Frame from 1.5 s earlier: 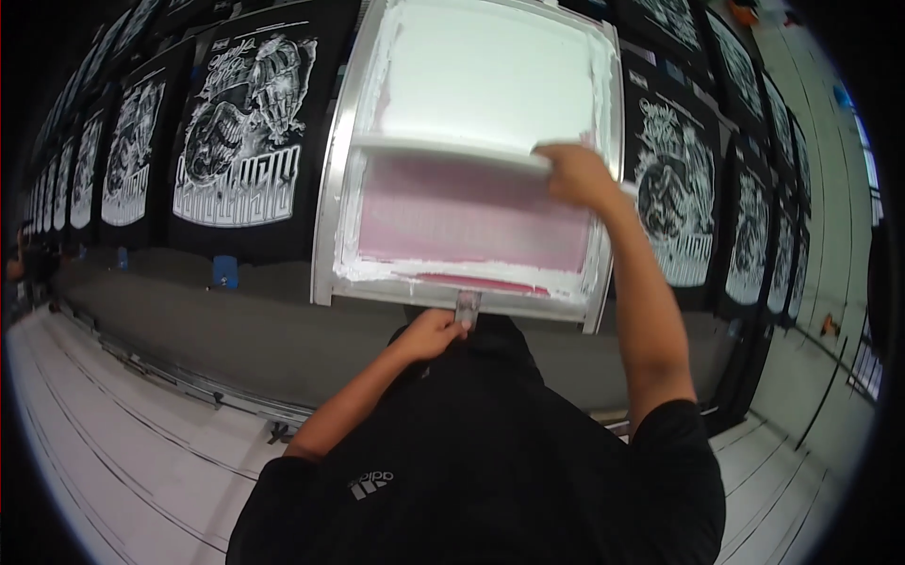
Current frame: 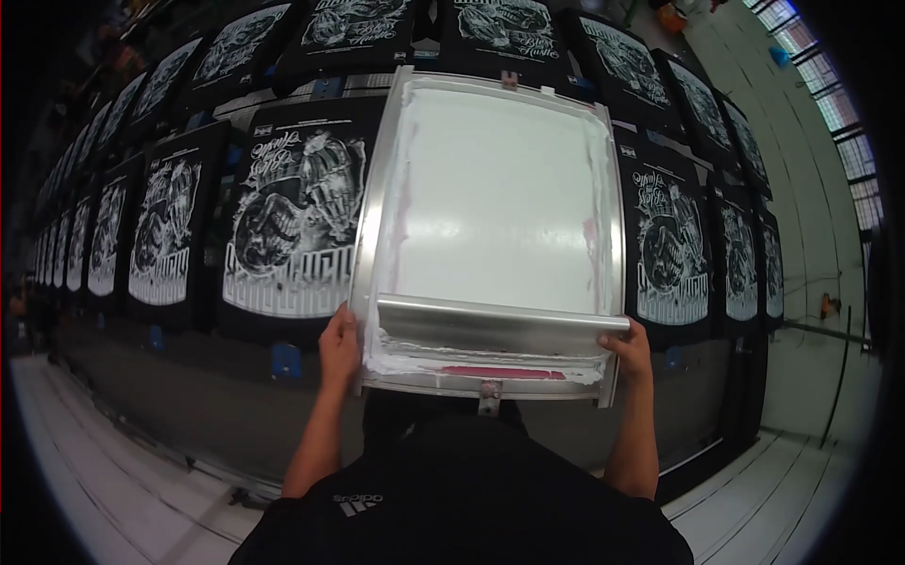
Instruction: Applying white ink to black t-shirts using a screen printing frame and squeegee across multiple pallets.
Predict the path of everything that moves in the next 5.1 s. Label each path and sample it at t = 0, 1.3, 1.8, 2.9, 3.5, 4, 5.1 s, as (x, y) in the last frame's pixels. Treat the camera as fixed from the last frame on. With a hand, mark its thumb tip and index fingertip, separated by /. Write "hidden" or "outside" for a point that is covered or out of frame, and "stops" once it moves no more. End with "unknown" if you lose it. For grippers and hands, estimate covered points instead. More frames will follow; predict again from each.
metal-handled squeegee: (502, 322) (536, 336) (537, 221) (528, 368) (522, 119) (536, 357) (525, 225)
left hand: (346, 314)/(345, 305) (440, 325)/(425, 301) (448, 211)/(447, 199) (438, 386)/(447, 366) (460, 120)/(452, 104) (442, 370)/(449, 350) (433, 222)/(433, 202)
right hand: (599, 342)/(603, 325) (627, 340)/(626, 327) (620, 241)/(612, 228) (612, 373)/(604, 356) (593, 138)/(585, 125) (617, 357)/(606, 342) (620, 241)/(607, 223)

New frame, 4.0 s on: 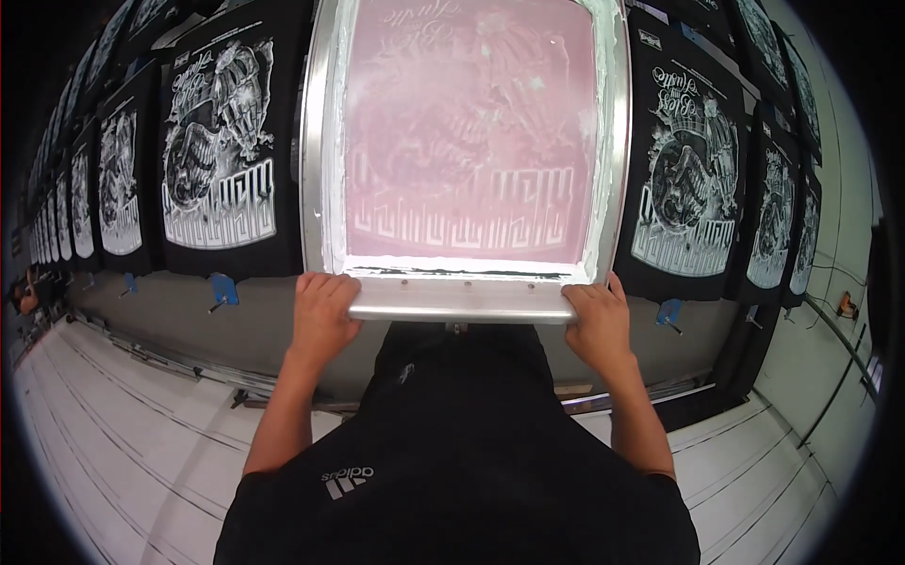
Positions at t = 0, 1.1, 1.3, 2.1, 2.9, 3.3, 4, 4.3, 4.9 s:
aluminum screen printing frame: (470, 134) (470, 134) (470, 134) (470, 134) (463, 128) (459, 134) (478, 153) (479, 142) (687, 185)
metal-handled squeegee: (464, 298) (459, 122) (463, 294) (478, 2) outside (427, 113) (461, 265) (465, 234) (674, 267)
left hand: (351, 307)/(352, 286) (332, 129)/(335, 103) (347, 298)/(353, 280) (379, 8)/outside (459, 339)/(447, 355) (463, 325)/(459, 331) (353, 303)/(346, 301) (282, 235)/(292, 230) (554, 253)/(541, 239)
right hand: (581, 310)/(569, 288) (610, 155)/(595, 126) (581, 308)/(569, 284) (591, 35)/(579, 17) outside (551, 132)/(524, 104) (581, 286)/(584, 262) (579, 250)/(578, 233) (738, 297)/(740, 282)

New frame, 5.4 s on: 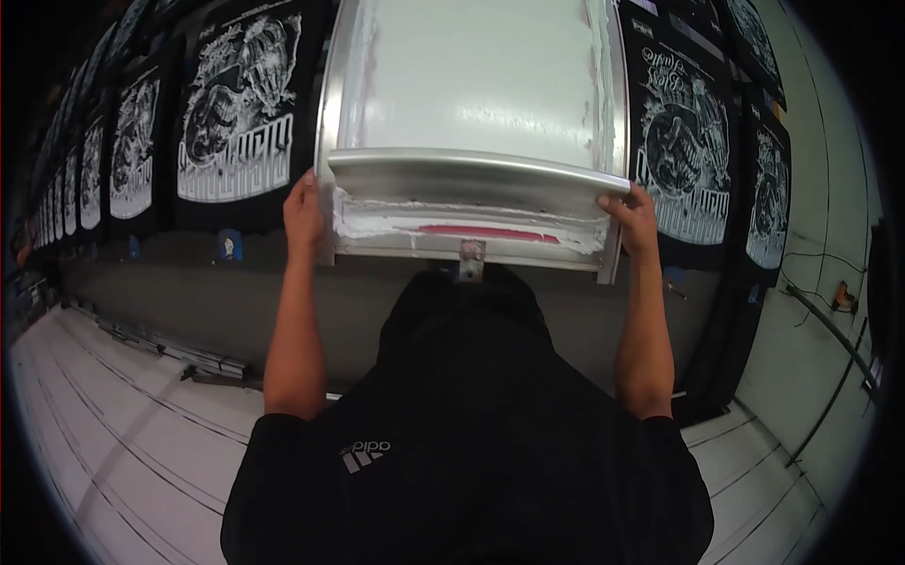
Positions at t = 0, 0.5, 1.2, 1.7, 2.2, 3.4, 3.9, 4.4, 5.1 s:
metal-handled squeegee: (478, 175) (477, 187) outside (471, 146) (464, 256) (467, 238) (478, 67) (480, 34) (471, 182)
left hand: (308, 176)/(318, 170) (329, 187)/(319, 175) (381, 1)/outside (351, 156)/(357, 130) (357, 265)/(363, 245) (358, 250)/(360, 229) (372, 76)/(377, 57) (362, 46)/(356, 28) (359, 193)/(368, 173)
right hand: (601, 202)/(603, 183) (601, 220)/(602, 205) (599, 29)/(590, 17) (597, 172)/(585, 147) (575, 284)/(565, 258) (582, 263)/(569, 238) (589, 105)/(576, 79) (597, 74)/(591, 59) (583, 218)/(572, 188)

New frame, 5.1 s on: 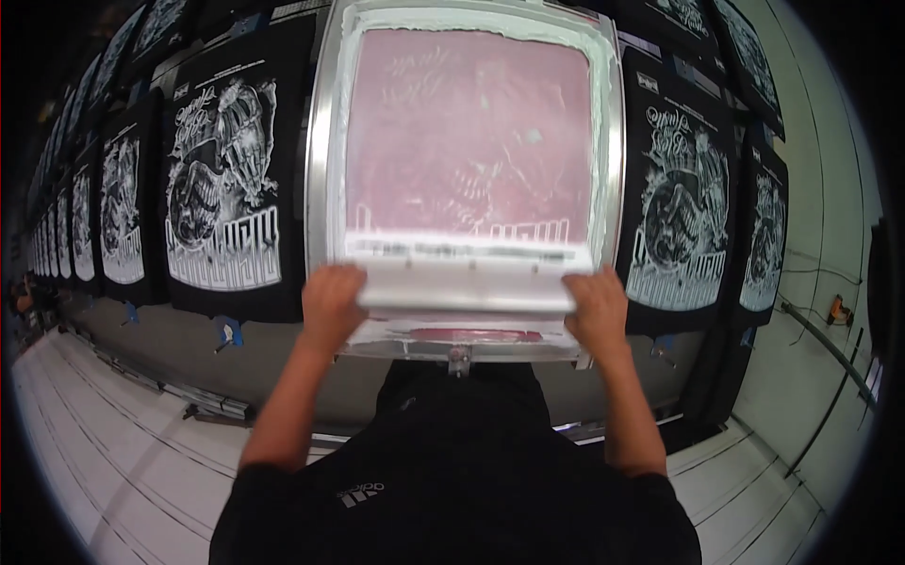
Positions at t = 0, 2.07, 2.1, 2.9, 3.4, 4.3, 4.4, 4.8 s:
aluminum screen printing frame: (467, 172) (468, 167) (463, 165) (633, 205) (676, 222) (664, 214) stops
metal-handled squeegee: (467, 282) (456, 343) (455, 338) (634, 307) (682, 291) (666, 281) (667, 281) (690, 326)
left hand: (353, 293)/(361, 275) (451, 360)/(436, 366) (442, 361)/(425, 365) (481, 295)/(474, 278) (587, 289)/(574, 275) (581, 272)/(563, 257) (580, 276)/(562, 262) (636, 330)/(637, 321)
right hand: (579, 307)/(570, 279) (544, 357)/(540, 335) (556, 349)/(557, 327) (712, 329)/(714, 309) (740, 309)/(741, 294) (730, 305)/(730, 290) (728, 306)/(729, 293) (730, 330)/(728, 322)

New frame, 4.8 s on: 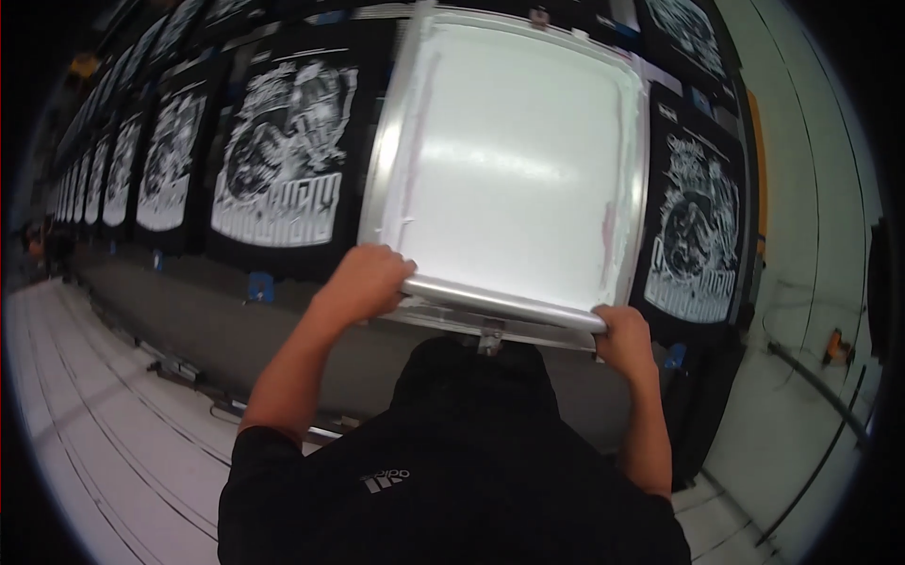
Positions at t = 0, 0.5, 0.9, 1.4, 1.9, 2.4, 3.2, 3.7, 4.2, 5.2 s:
metal-handled squeegee: (502, 304) (530, 68) (513, 209) (496, 330) (523, 112) (512, 242) (501, 293) (497, 326) (520, 162) (495, 321)
left hand: (397, 288)/(394, 276) (438, 65)/(442, 48) (406, 208)/(415, 184) (391, 331)/(400, 314) (434, 105)/(440, 87) (398, 228)/(405, 204) (418, 293)/(403, 279) (392, 333)/(403, 309) (419, 157)/(430, 138) (392, 323)/(400, 309)
right hand: (605, 329)/(599, 316) (617, 105)/(612, 93) (618, 244)/(611, 220) (592, 360)/(584, 337) (622, 150)/(611, 130) (625, 269)/(616, 244) (605, 319)/(593, 305) (598, 353)/(588, 328) (615, 200)/(605, 177) (594, 354)/(586, 331)

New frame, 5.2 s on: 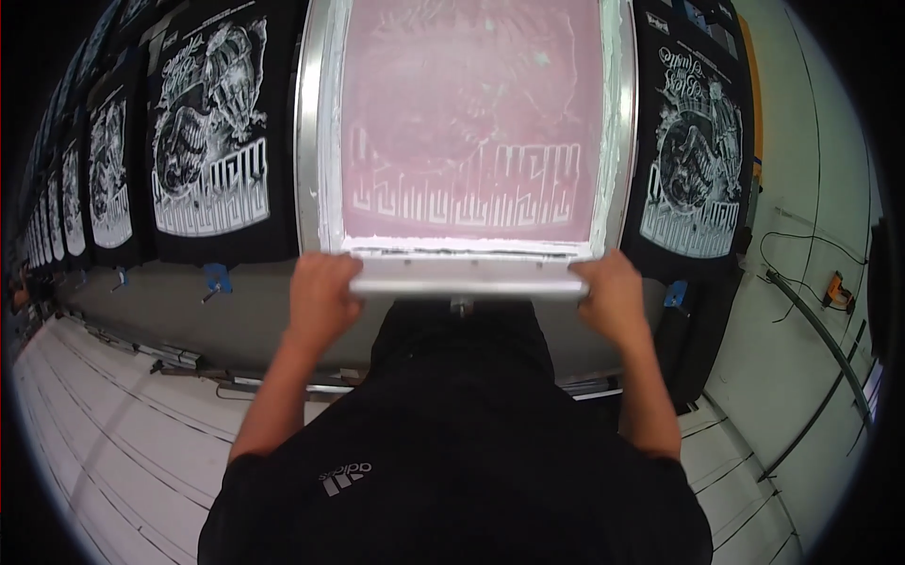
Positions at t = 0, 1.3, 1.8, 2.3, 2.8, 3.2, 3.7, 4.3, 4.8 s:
aluminum screen printing frame: (467, 116) (467, 110) (463, 111) (464, 102) (465, 108) (639, 142) (698, 181) (692, 179) (724, 185)
metal-handled squeegee: (467, 274) outside (438, 62) (458, 283) (472, 209) (630, 250) (691, 253) (682, 233) (710, 256)
left hand: (350, 293)/(355, 277) (462, 320)/(456, 331) (468, 309)/(463, 318) (461, 302)/(444, 300) (276, 213)/(277, 204) (467, 230)/(456, 211) (589, 240)/(573, 224) (584, 214)/(566, 198) (664, 246)/(666, 233)
right hand: (587, 301)/(576, 274) outside (566, 81)/(537, 57) (540, 299)/(526, 277) (584, 234)/(586, 215) (713, 284)/(716, 268) (747, 276)/(748, 262) (740, 262)/(740, 249) (747, 276)/(743, 265)

